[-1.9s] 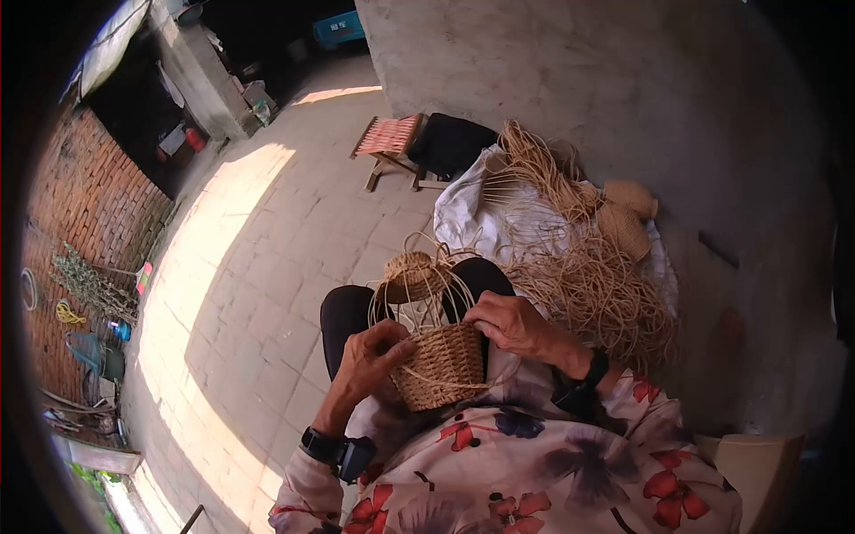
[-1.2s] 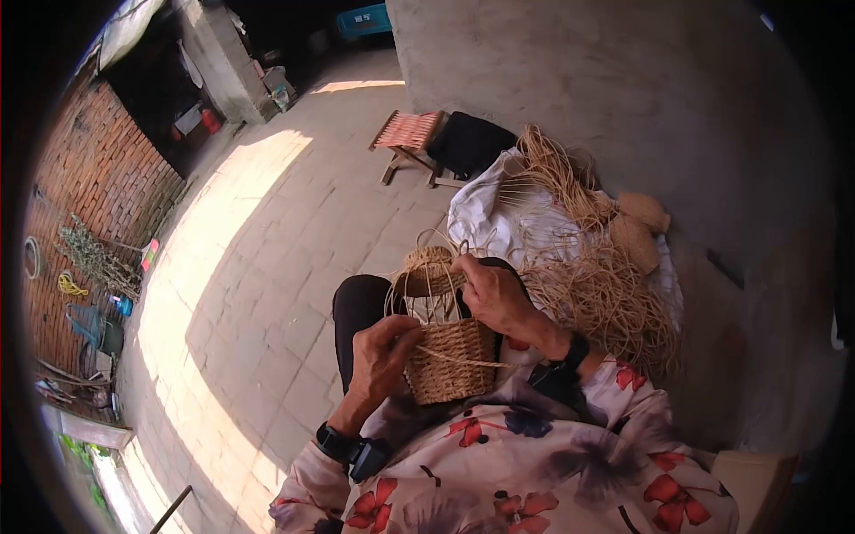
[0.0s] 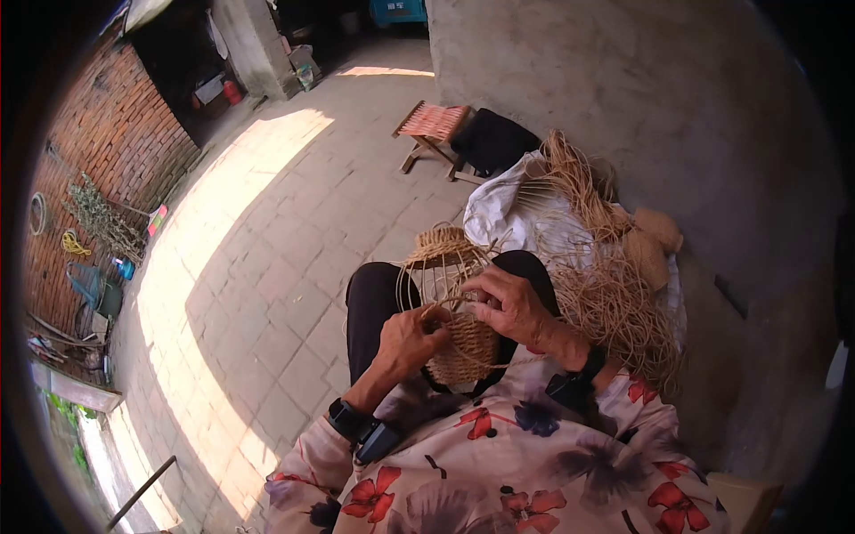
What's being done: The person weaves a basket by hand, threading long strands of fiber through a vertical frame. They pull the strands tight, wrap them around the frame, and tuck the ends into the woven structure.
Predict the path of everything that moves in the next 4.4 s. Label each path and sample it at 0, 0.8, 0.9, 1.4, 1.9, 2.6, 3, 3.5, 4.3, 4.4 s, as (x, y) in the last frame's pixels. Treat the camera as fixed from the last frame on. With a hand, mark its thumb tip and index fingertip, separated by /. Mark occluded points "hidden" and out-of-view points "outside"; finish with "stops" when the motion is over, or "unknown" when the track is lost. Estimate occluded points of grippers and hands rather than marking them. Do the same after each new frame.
long twisted fiber strand: (461, 299) (468, 320) (469, 323) (466, 324) (471, 327) (490, 313) (496, 294) (495, 290) (516, 268) (515, 272)
right hand: (474, 304)/(471, 288) (485, 330)/(484, 325) (483, 330)/(482, 325) (480, 334)/(475, 324) (498, 338)/(495, 327) (511, 313)/(516, 303) (517, 290)/(502, 293) (462, 289)/(459, 289) (492, 309)/(487, 304) (491, 316)/(483, 315)

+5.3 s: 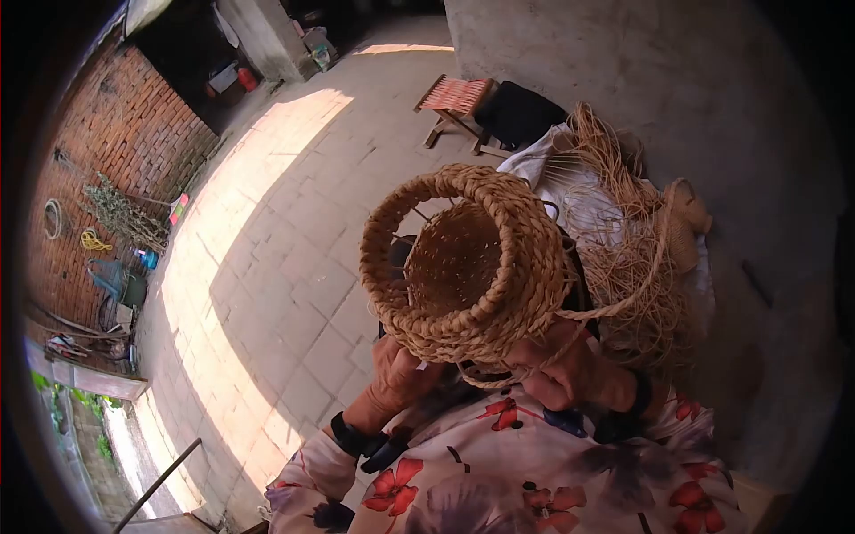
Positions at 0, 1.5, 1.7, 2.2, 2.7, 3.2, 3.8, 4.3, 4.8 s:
partly woven vase-shaped basket: (465, 271) (466, 279) (461, 282) (452, 288) (475, 280) (485, 293) (479, 305) stops
long twisted fiber strand: (633, 296) (567, 295) (577, 351) (592, 378) (549, 295) (532, 246) (522, 238) (525, 233) (545, 298)
left hand: (444, 346)/(438, 329) (459, 368)/(445, 341) (451, 370)/(433, 352) (448, 370)/(441, 347) (467, 355)/(462, 323) (459, 320)/(472, 299) (445, 307)/(459, 303) (454, 299)/(466, 300) (461, 301)/(466, 302)
right hand: (528, 372)/(507, 355) (521, 367)/(504, 361) (512, 387)/(495, 377) (516, 401)/(496, 382) (522, 330)/(508, 329) (528, 289)/(521, 290) (520, 275)/(515, 281) (520, 271)/(514, 277) (544, 243)/(541, 242)

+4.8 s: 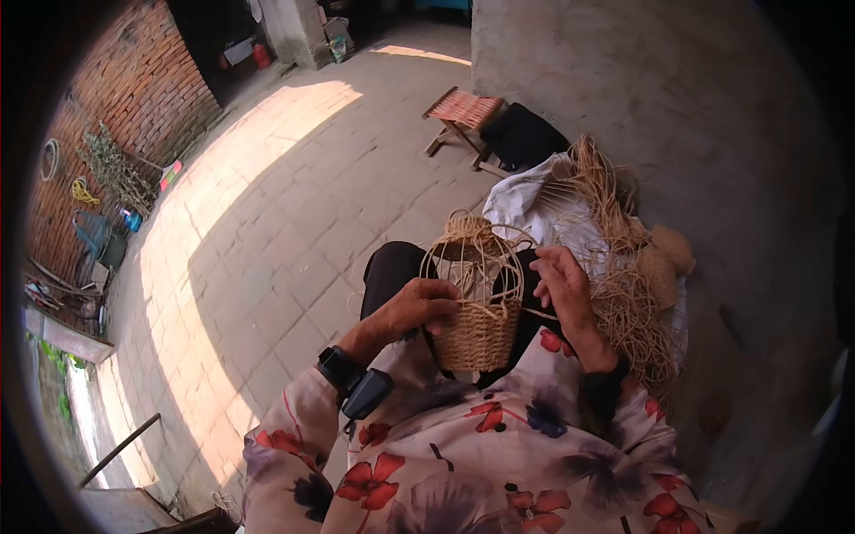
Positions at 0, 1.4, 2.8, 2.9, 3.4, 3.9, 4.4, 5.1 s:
long twisted fiber strand: (537, 314) (501, 285) (527, 229) (528, 228) (546, 313) (531, 226) stops
right hand: (543, 261)/(539, 261) (520, 293)/(514, 297) (495, 304)/(500, 303) (494, 305)/(499, 303) (575, 437)/(547, 425) (477, 308)/(471, 293) (467, 300)/(478, 293) (477, 293)/(486, 295)

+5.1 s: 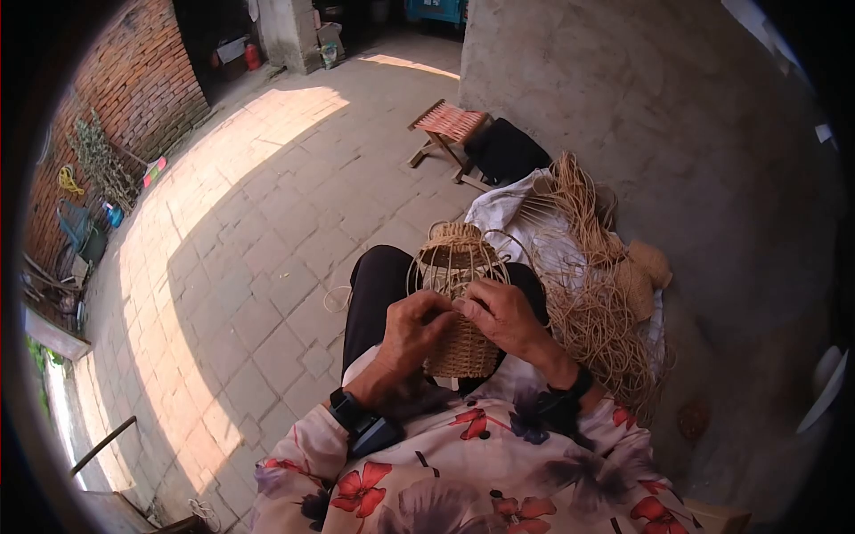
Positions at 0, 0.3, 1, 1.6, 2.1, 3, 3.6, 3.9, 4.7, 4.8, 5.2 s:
partly woven vase-shaped basket: (462, 331) (459, 328) (465, 330) (458, 326) (457, 331) (459, 332) (459, 329) (473, 337) (471, 317) stops
long twisted fiber strand: (513, 239) (510, 238) (534, 322) (524, 244) (525, 247) (527, 245) (534, 248) (546, 321) stops
left hand: (452, 316)/(448, 308) (451, 316)/(448, 308) (449, 316)/(448, 316) (436, 302)/(435, 305) (440, 305)/(440, 307) stops
right hand: (464, 301)/(472, 303) (464, 301)/(470, 301) (464, 314)/(466, 306) (469, 321)/(464, 316) (461, 312)/(456, 304) (460, 308)/(465, 302) (457, 307)/(462, 303) (462, 303)/(468, 293) (453, 291)/(464, 297) (456, 290)/(466, 296) (469, 308)/(472, 299)

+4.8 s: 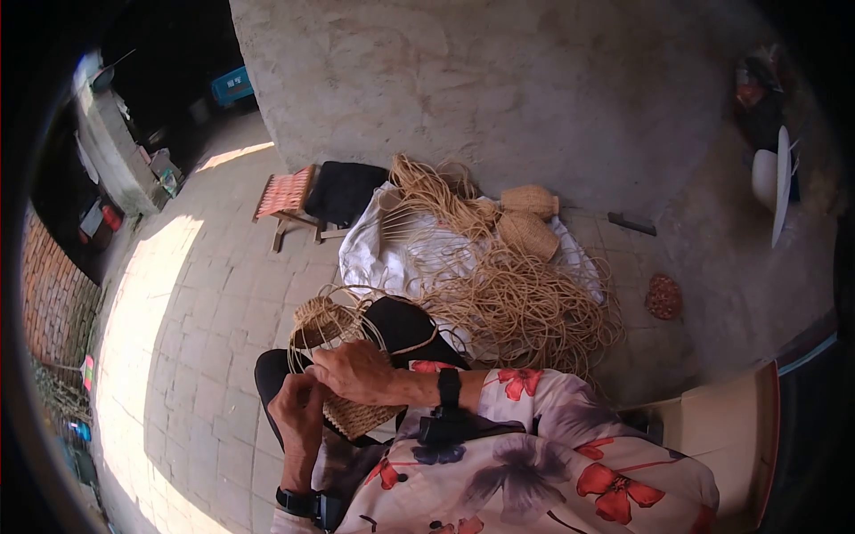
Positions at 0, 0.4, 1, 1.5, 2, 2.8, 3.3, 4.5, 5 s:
long twisted fiber strand: (412, 347) (413, 345) (363, 292) (363, 294) (360, 293) (350, 294) (353, 292) (358, 291) (365, 293)
left hand: (318, 385)/(310, 385) (317, 385)/(312, 386) (328, 396)/(317, 392) (326, 391)/(322, 387) (327, 384)/(320, 383) (324, 384)/(318, 377) (322, 390)/(315, 387) (327, 383)/(328, 359) (335, 367)/(333, 353)
right hand: (315, 368)/(329, 366) (336, 375)/(333, 367) (335, 380)/(330, 379) (336, 381)/(332, 376) (335, 381)/(335, 376) (320, 371)/(325, 365) (350, 368)/(341, 360) (369, 359)/(370, 351) (367, 351)/(374, 349)

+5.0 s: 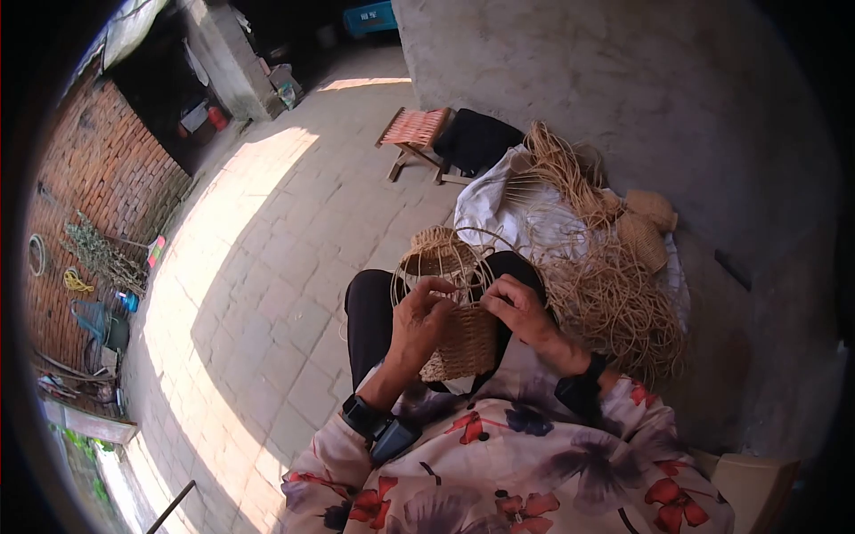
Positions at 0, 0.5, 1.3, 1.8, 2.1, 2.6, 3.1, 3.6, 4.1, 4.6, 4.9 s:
partly woven vase-shaped basket: (457, 318) (453, 320) (432, 313) (451, 314) (453, 315) (442, 317) (440, 300) (428, 305) (451, 318) stops
long twisted fiber strand: (502, 240) (518, 252) (521, 286) (477, 230) (481, 235) (485, 250) (503, 279) (476, 245) (457, 280) (470, 304) (481, 301)
left hand: (448, 304)/(451, 290) (404, 307)/(398, 303) (407, 305)/(401, 288) (436, 315)/(434, 293) (439, 312)/(436, 295) (398, 320)/(396, 300) (468, 324)/(474, 306) (486, 307)/(481, 300) (440, 307)/(443, 293) (458, 323)/(458, 308) (451, 302)/(450, 288)
right hand: (484, 299)/(491, 299) (510, 324)/(523, 314) (550, 273)/(551, 265) (485, 261)/(480, 245) (464, 276)/(466, 261) (496, 286)/(498, 293) (518, 281)/(520, 285) (482, 275)/(482, 268) (466, 284)/(469, 268) (472, 305)/(479, 300) (505, 314)/(501, 314)

